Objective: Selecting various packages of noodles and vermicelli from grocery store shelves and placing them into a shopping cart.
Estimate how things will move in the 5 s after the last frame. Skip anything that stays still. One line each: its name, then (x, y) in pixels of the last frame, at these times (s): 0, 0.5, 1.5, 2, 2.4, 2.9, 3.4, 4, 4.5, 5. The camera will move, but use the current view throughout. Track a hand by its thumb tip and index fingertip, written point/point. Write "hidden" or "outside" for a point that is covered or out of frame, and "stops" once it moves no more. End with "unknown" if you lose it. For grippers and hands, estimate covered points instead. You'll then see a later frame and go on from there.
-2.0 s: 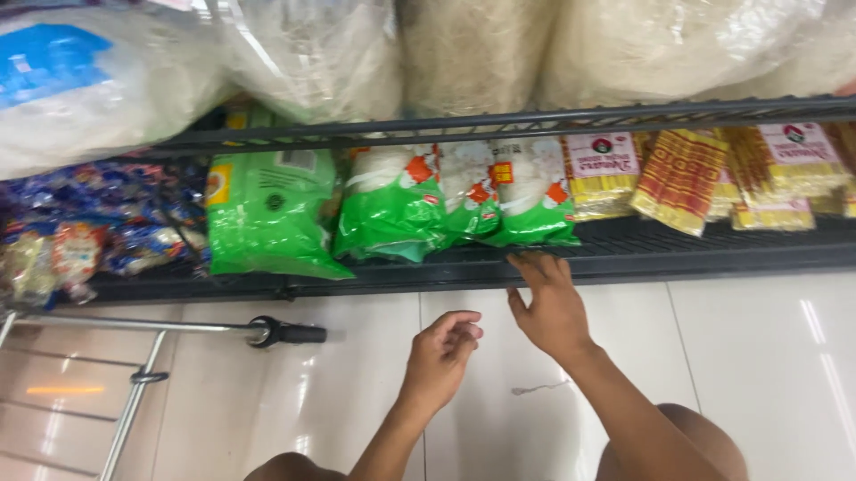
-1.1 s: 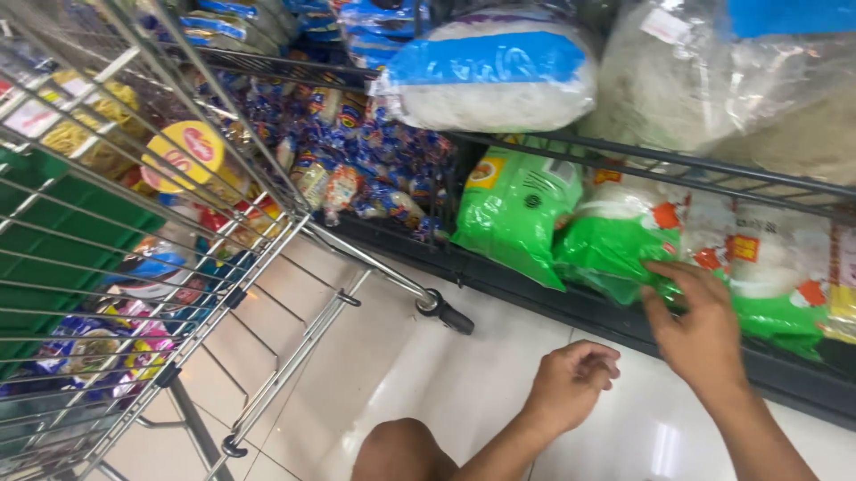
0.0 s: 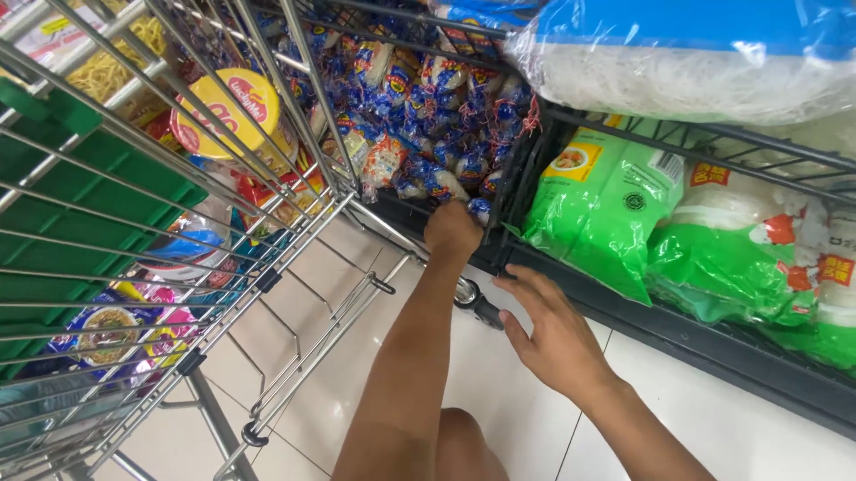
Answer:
small blue tied noodle packet: (445, 186) (466, 198) (624, 399) (617, 404) (615, 417) (613, 417) (626, 417) (650, 420) stops
left hand: (478, 225)/(464, 218) (446, 207)/(449, 198) (592, 353)/(611, 349) (611, 365)/(622, 359) (626, 373)/(621, 386) (622, 372)/(624, 385) (634, 387)/(638, 383) (648, 426)/(646, 401) (635, 405)/(626, 395) (627, 395)/(622, 397)
right hand: (503, 316)/(497, 278) (550, 331)/(545, 297) (659, 411)/(599, 395) (617, 424)/(606, 408) (618, 438)/(605, 421) (612, 447)/(606, 425) (643, 424)/(639, 400) (691, 419)/(679, 402) (688, 411)/(680, 408) (693, 409)/(682, 406)

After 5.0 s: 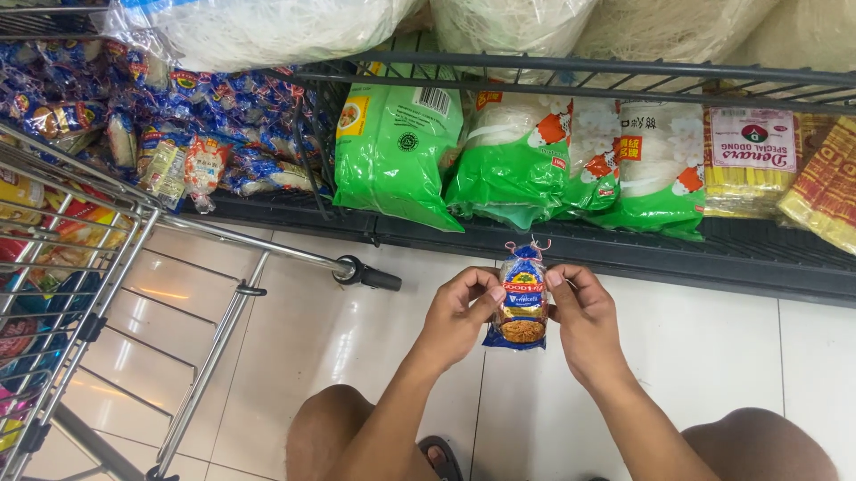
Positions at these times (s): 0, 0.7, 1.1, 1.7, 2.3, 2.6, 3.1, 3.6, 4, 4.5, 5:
small blue tied noodle packet: (520, 301) (518, 302) (481, 298) (278, 217) (269, 163) (301, 137) hidden hidden hidden hidden hidden
shopping cart with green handle: (56, 283) (56, 283) (56, 283) (56, 283) (56, 283) (56, 283) (56, 283) outside (159, 416) (164, 451) outside
left hand: (501, 290)/(499, 294) (497, 289)/(498, 292) (476, 296)/(456, 266) (293, 223)/(264, 207) (274, 164)/(251, 148) (380, 196)/(363, 182) unknown
right hand: (555, 276)/(547, 276) (552, 274)/(545, 278) (520, 272)/(514, 272) (402, 274)/(394, 247) (399, 251)/(390, 240) (459, 209)/(444, 199) outside unknown

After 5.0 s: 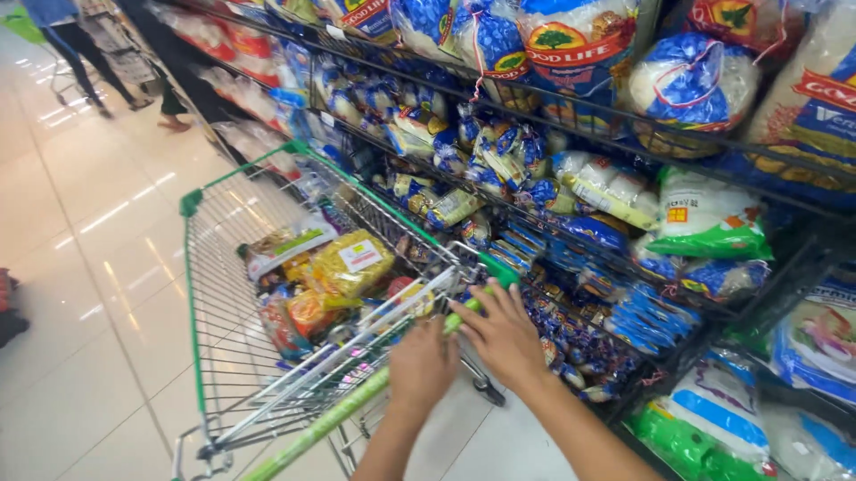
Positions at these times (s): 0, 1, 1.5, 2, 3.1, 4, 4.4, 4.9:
shopping cart with green handle: (328, 301) (321, 303) (311, 296) (312, 288) (283, 246) (269, 226) (271, 220) (267, 209)
left hand: (454, 336)/(440, 319) (448, 344)/(432, 329) (433, 337)/(419, 329) (420, 328)/(408, 314) (366, 268)/(356, 259) (354, 270)/(344, 258) (353, 262)/(343, 253) (351, 272)/(342, 258)
right hand: (463, 326)/(453, 301) (458, 339)/(442, 316) (442, 329)/(427, 309) (428, 323)/(416, 302) (372, 263)/(361, 246) (365, 266)/(351, 248) (363, 253)/(348, 235) (355, 245)/(344, 230)

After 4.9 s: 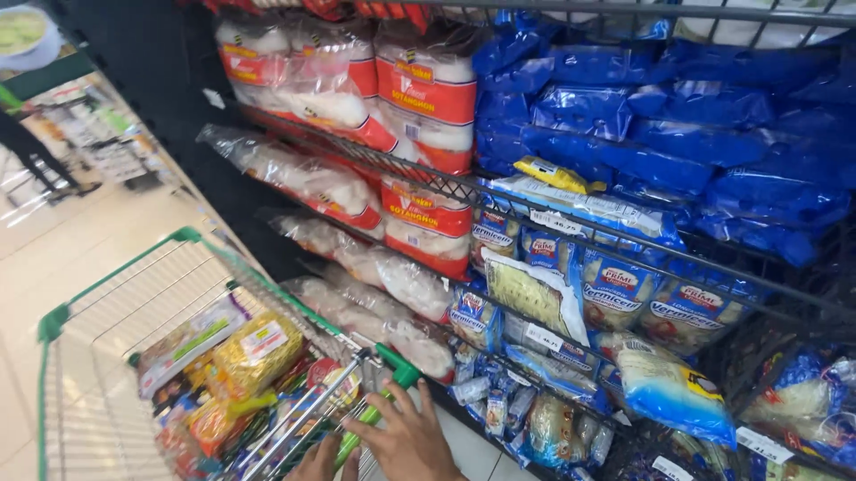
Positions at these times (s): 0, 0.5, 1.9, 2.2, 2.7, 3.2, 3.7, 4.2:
shopping cart with green handle: (221, 374) (184, 387) (219, 353) stops
large red Susan Baker sotanghon bag: (428, 224) (428, 224) (428, 224) (492, 236) (487, 231) (488, 235) (493, 262) (555, 372)
left hand: (353, 454)/(338, 431) (335, 419)/(320, 401) (450, 350)/(445, 329) (477, 336)/(473, 324) (465, 337)/(466, 330) (464, 347)/(466, 340) (458, 351)/(463, 348) (448, 371)/(460, 376)
right hand: (368, 442)/(348, 421) (353, 413)/(329, 389) (516, 288)/(534, 271) (520, 272)/(550, 250) (509, 247)/(549, 233) (501, 267)/(535, 248) (586, 273)/(568, 268) (591, 431)/(626, 406)

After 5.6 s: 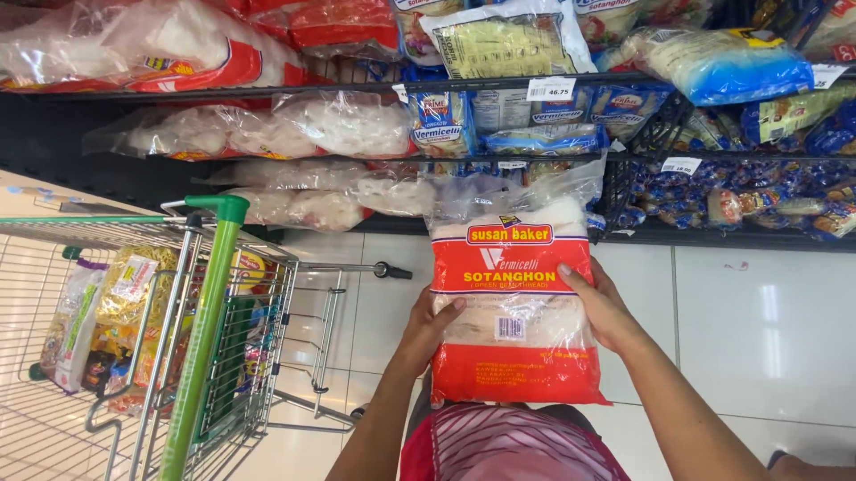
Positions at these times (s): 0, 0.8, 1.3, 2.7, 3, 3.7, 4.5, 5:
large red Susan Baker sotanghon bag: (514, 297) (515, 298) (516, 298) (526, 315) (522, 314) (506, 297) (481, 235) (408, 63)
left hand: (464, 302)/(451, 285) (465, 301)/(450, 287) (468, 303)/(447, 284) (492, 338)/(464, 289) (489, 332)/(459, 292) (468, 316)/(451, 290) (428, 250)/(402, 208) (295, 128)/(275, 108)
right hand: (562, 269)/(564, 254) (564, 267)/(567, 251) (566, 270)/(566, 258) (562, 259)/(581, 249) (561, 258)/(574, 248) (542, 298)/(553, 265) (528, 261)/(548, 216) (464, 130)/(476, 107)

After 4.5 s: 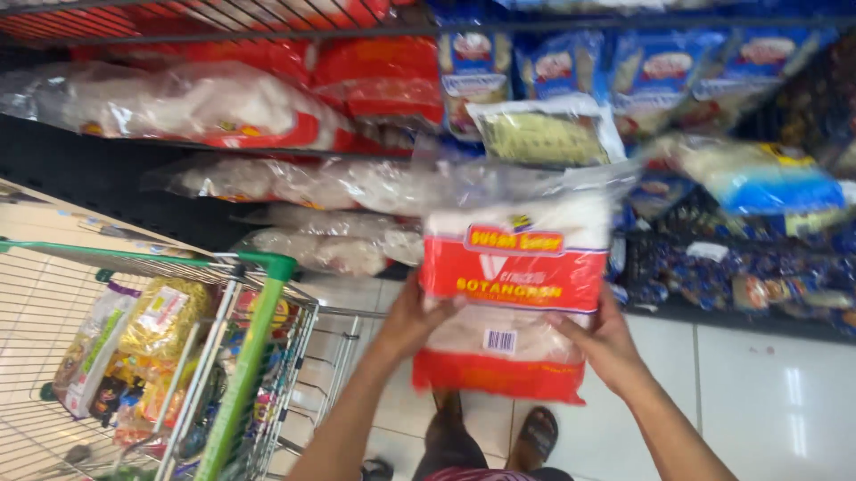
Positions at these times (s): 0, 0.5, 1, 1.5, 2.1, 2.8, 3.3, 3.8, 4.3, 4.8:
large red Susan Baker sotanghon bag: (508, 287) (455, 134) (420, 137) (397, 124) (388, 133) (388, 133) hidden hidden hidden hidden
small blue and white vermicelli packet: hidden (506, 257) (506, 257) (506, 257) (506, 257) (506, 257) (506, 257) (498, 269) (489, 274) (491, 278)
left hand: (462, 299)/(437, 257) (353, 181)/(335, 162) (349, 182)/(350, 170) (339, 145)/(325, 150) (401, 252)/(400, 232) (503, 334)/(502, 326) (491, 288)/(494, 280) (491, 288)/(495, 281) (495, 281)/(495, 276) (497, 283)/(495, 276)
right hand: (553, 317)/(572, 275) (502, 194)/(512, 174) (457, 159)/(468, 121) (419, 151)/(437, 116) (477, 193)/(478, 164) (524, 325)/(521, 314) (511, 272)/(529, 255) (508, 272)/(524, 260) (514, 273)/(515, 268) (513, 257)/(508, 258)

